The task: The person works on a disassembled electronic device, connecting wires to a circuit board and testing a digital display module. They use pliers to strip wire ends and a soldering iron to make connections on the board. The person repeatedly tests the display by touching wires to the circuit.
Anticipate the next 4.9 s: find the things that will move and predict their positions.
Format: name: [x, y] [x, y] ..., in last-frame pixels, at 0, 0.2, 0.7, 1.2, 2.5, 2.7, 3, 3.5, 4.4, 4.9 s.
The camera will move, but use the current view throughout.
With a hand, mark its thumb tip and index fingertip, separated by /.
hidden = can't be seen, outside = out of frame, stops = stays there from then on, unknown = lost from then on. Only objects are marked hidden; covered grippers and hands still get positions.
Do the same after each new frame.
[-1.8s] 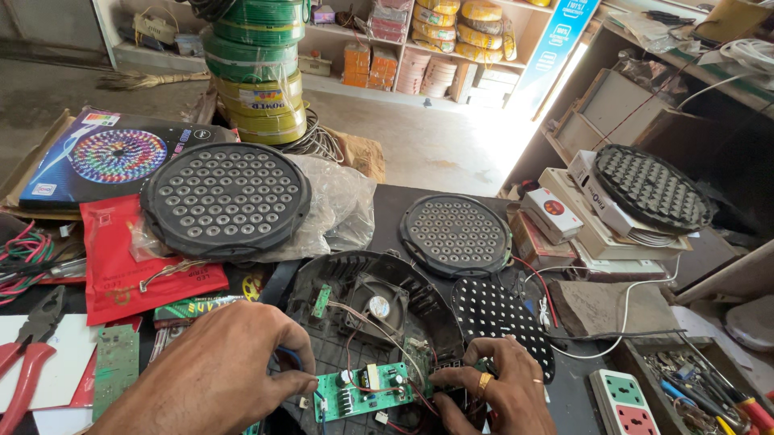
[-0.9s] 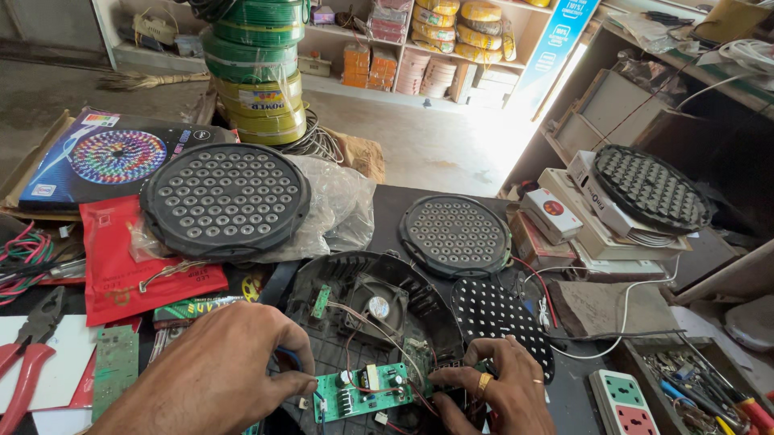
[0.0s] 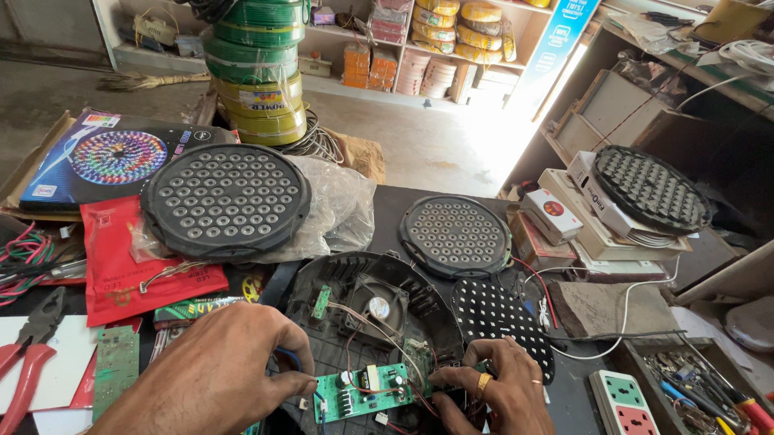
right hand: [438, 404]/[438, 375] [438, 404]/[437, 377] [440, 405]/[441, 375] [448, 396]/[449, 362] [465, 376]/[464, 352] [436, 408]/[436, 369] [438, 409]/[435, 373] [436, 406]/[436, 374] [504, 349]/[496, 334] [504, 347]/[499, 335]

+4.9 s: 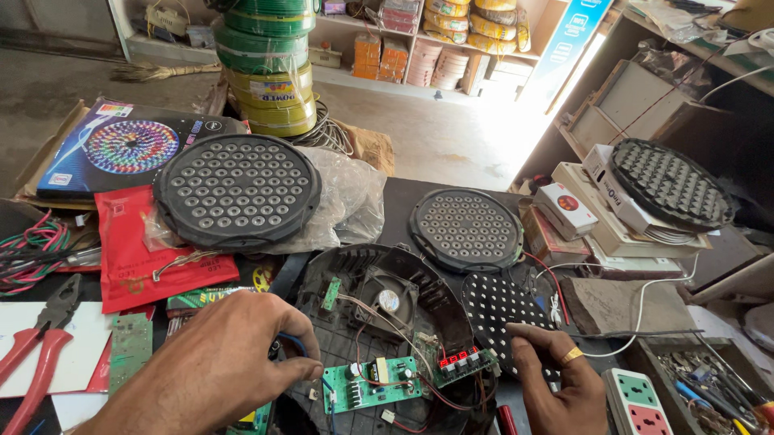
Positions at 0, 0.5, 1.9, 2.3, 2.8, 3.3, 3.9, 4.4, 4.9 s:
right hand: [518, 343]/[513, 331] [506, 353]/[502, 336] [506, 352]/[499, 337] [464, 387]/[464, 358] [441, 399]/[446, 364] [441, 395]/[448, 364] [441, 395]/[451, 366] [441, 392]/[453, 361] [439, 390]/[451, 354]

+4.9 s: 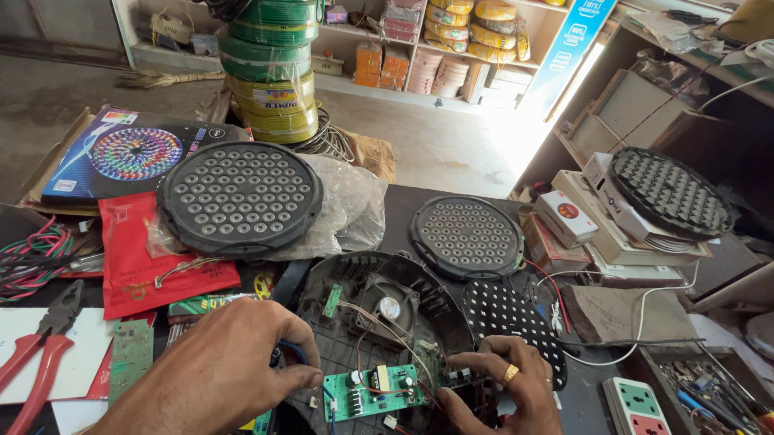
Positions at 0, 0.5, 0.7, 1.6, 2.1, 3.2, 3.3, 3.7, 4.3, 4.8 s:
right hand: [441, 397]/[454, 361] [460, 394]/[470, 356] [482, 395]/[483, 364] [468, 395]/[475, 371] [467, 396]/[474, 367] [464, 393]/[473, 367] [464, 393]/[473, 367] [464, 393]/[472, 366] [466, 395]/[474, 368] [456, 402]/[461, 364]

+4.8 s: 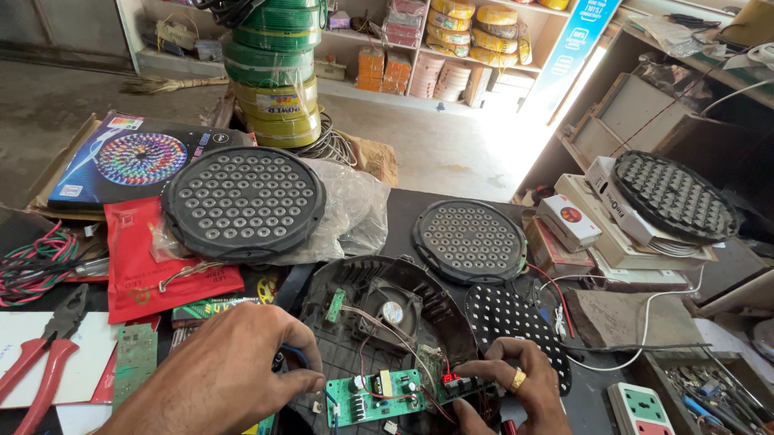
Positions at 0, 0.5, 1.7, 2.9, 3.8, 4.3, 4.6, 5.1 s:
right hand: [459, 408]/[464, 369] [448, 410]/[454, 381] [448, 412]/[454, 380] [445, 408]/[454, 384] [447, 407]/[454, 381] [449, 406]/[455, 382] [446, 403]/[453, 380] [444, 402]/[454, 381]

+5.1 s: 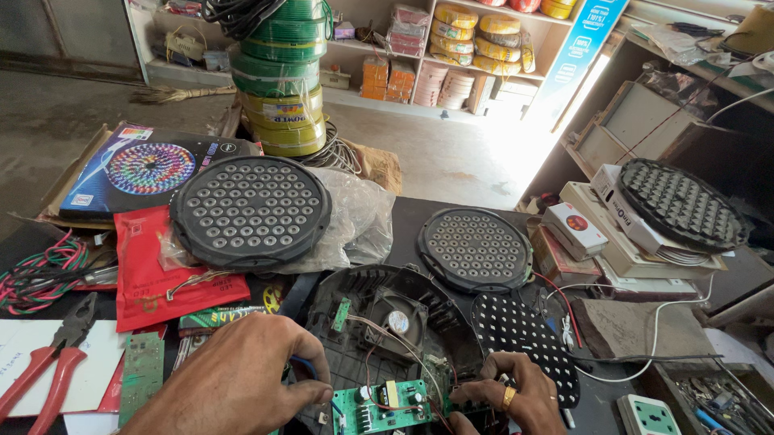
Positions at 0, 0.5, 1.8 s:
right hand: [449, 411]/[458, 390] [448, 415]/[459, 391] [482, 407]/[496, 376]

